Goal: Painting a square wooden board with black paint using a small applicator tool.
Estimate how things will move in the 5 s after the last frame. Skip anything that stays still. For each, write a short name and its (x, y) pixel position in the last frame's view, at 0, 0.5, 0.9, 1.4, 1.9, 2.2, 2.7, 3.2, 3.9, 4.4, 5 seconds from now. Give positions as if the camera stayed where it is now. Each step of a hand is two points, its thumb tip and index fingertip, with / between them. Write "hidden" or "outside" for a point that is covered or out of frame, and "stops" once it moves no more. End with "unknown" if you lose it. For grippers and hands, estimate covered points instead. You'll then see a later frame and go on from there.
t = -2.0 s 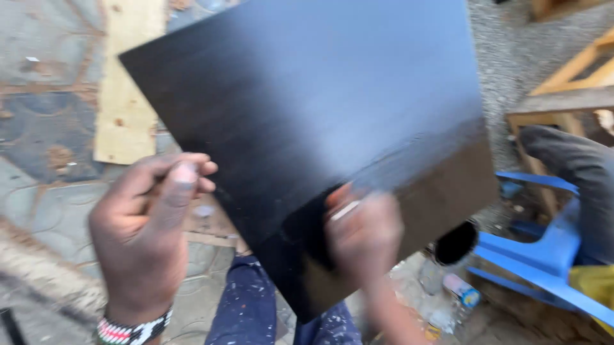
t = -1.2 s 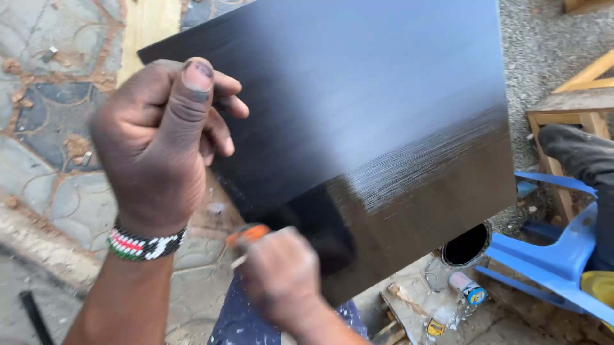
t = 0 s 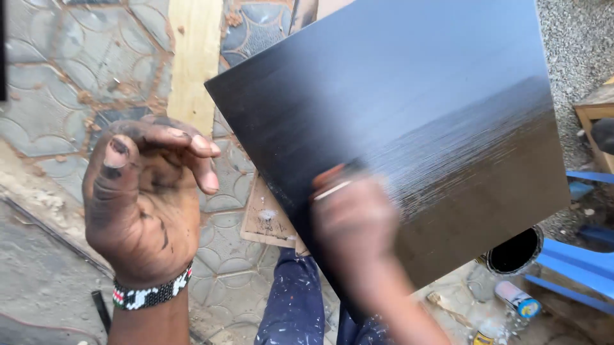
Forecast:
orange-handled sponge paint applicator: (333, 179) (484, 286) (461, 239) (519, 261) (523, 262) (508, 263) (516, 256) (516, 250) (470, 237) (454, 238) (462, 260)
open white can of black paint with red stripe: (508, 249) (508, 249) (508, 249) (508, 249) (513, 254) (497, 257) (485, 247) (479, 243) (471, 243) stops
left hand: (119, 147)/(169, 140) (389, 320)/(404, 306) (448, 299)/(445, 280) (471, 256)/(453, 239) (501, 252)/(471, 235) (493, 256)/(461, 240) (496, 248)/(465, 232) (491, 245)/(464, 230) (470, 262)/(443, 243) (461, 279)/(443, 257) (464, 280)/(453, 253)
right hand: (348, 180)/(337, 176) (486, 292)/(487, 278) (465, 244)/(464, 240) (526, 265)/(524, 252) (530, 268)/(523, 258) (518, 271)/(512, 265) (523, 264)/(517, 255) (524, 258)/(517, 249) (478, 244)/(477, 239) (461, 241)/(458, 242) (473, 259)/(465, 246)

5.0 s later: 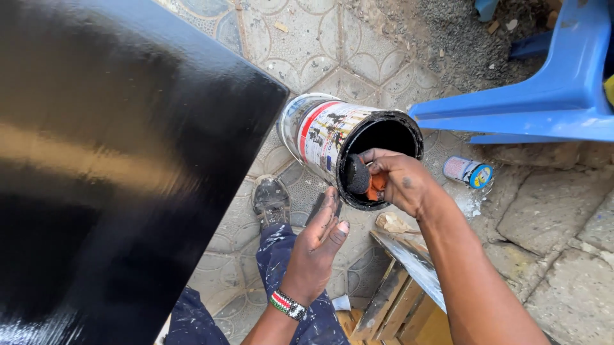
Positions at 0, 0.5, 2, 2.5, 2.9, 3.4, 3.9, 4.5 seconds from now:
orange-handled sponge paint applicator: (365, 179) (370, 176) outside outside outside outside outside outside
left hand: (347, 228)/(334, 190) (346, 227)/(331, 189) outside outside outside outside outside outside
right hand: (375, 171)/(360, 160) (370, 159)/(367, 167) outside outside outside outside outside outside

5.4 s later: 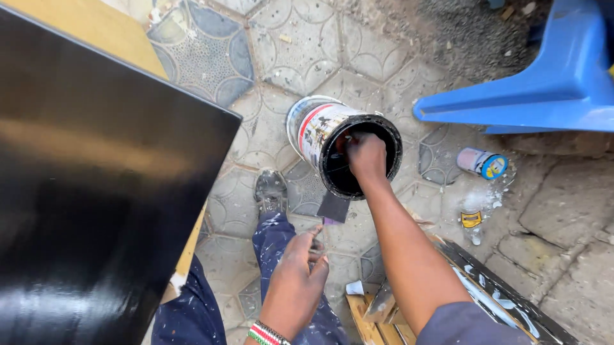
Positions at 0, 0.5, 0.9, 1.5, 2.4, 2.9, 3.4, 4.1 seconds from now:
orange-handled sponge paint applicator: (344, 145) (360, 162) (355, 175) (382, 168) outside outside (56, 90) outside
left hand: (321, 262)/(318, 230) (332, 226)/(321, 200) (337, 212)/(321, 181) (330, 263)/(342, 241) outside outside outside (0, 125)/outside
right hand: (352, 144)/(353, 139) (366, 150)/(357, 152) (357, 167)/(349, 160) (384, 170)/(372, 154) outside outside (66, 95)/(55, 96) (57, 13)/(43, 6)

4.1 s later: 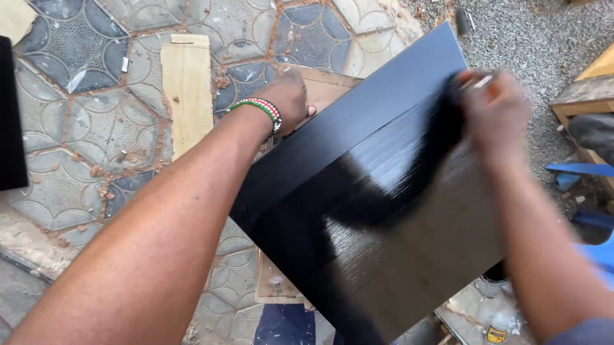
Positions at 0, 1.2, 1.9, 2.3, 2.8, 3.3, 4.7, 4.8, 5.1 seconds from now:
orange-handled sponge paint applicator: (472, 86) (392, 110) (453, 58) (468, 47) (486, 33) hidden (480, 231) (477, 230) (471, 232)
left hand: (313, 112)/(292, 91) (311, 114)/(294, 93) (317, 126)/(299, 103) (325, 128)/(305, 101) (323, 129)/(306, 110) (329, 81)/(322, 106) (461, 297)/(463, 304) (463, 296)/(467, 297) (470, 292)/(472, 275)
right hand: (458, 94)/(455, 87) (394, 114)/(388, 100) (446, 60)/(438, 64) (244, 232)/(242, 240) (483, 32)/(484, 30) (165, 308)/(170, 279) (485, 238)/(485, 234) (481, 237)/(482, 234) (472, 234)/(478, 233)

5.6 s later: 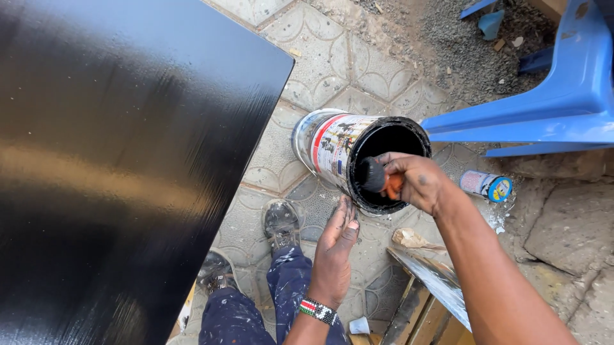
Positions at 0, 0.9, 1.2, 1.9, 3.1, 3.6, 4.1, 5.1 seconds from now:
orange-handled sponge paint applicator: (380, 178) (394, 187) (355, 222) (318, 236) (230, 141) (172, 267) (237, 110) (350, 176)
left hand: (355, 225)/(344, 197) (343, 243)/(349, 212) (304, 262)/(307, 250) (302, 274)/(299, 267) (221, 319)/(197, 309) outside/(167, 335) outside/(135, 338) (283, 292)/(283, 277)
right hand: (389, 173)/(375, 163) (394, 175)/(383, 178) (368, 200)/(354, 198) (325, 236)/(305, 230) (246, 143)/(248, 156) (189, 275)/(176, 267) (244, 111)/(250, 117) (355, 179)/(353, 162)

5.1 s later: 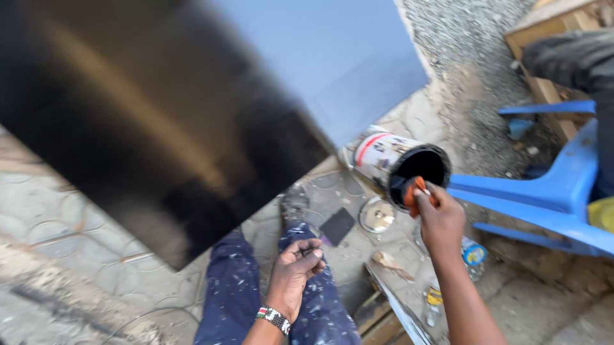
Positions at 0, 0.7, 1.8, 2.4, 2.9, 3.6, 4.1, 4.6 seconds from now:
orange-handled sponge paint applicator: (411, 194) (401, 184) (423, 194) (359, 115) (238, 183) (210, 211) (371, 57) (495, 30)
left hand: (316, 254)/(317, 244) (372, 233)/(375, 230) (397, 211)/(390, 195) (281, 256)/(293, 264) (179, 241)/(193, 244) (150, 199)/(164, 198) (73, 211)/(92, 206) (53, 212)/(70, 213)
right hand: (416, 197)/(417, 185) (401, 182)/(408, 180) (428, 182)/(426, 186) (354, 116)/(356, 104) (252, 194)/(242, 180) (214, 225)/(212, 214) (370, 69)/(365, 60) (485, 25)/(492, 33)

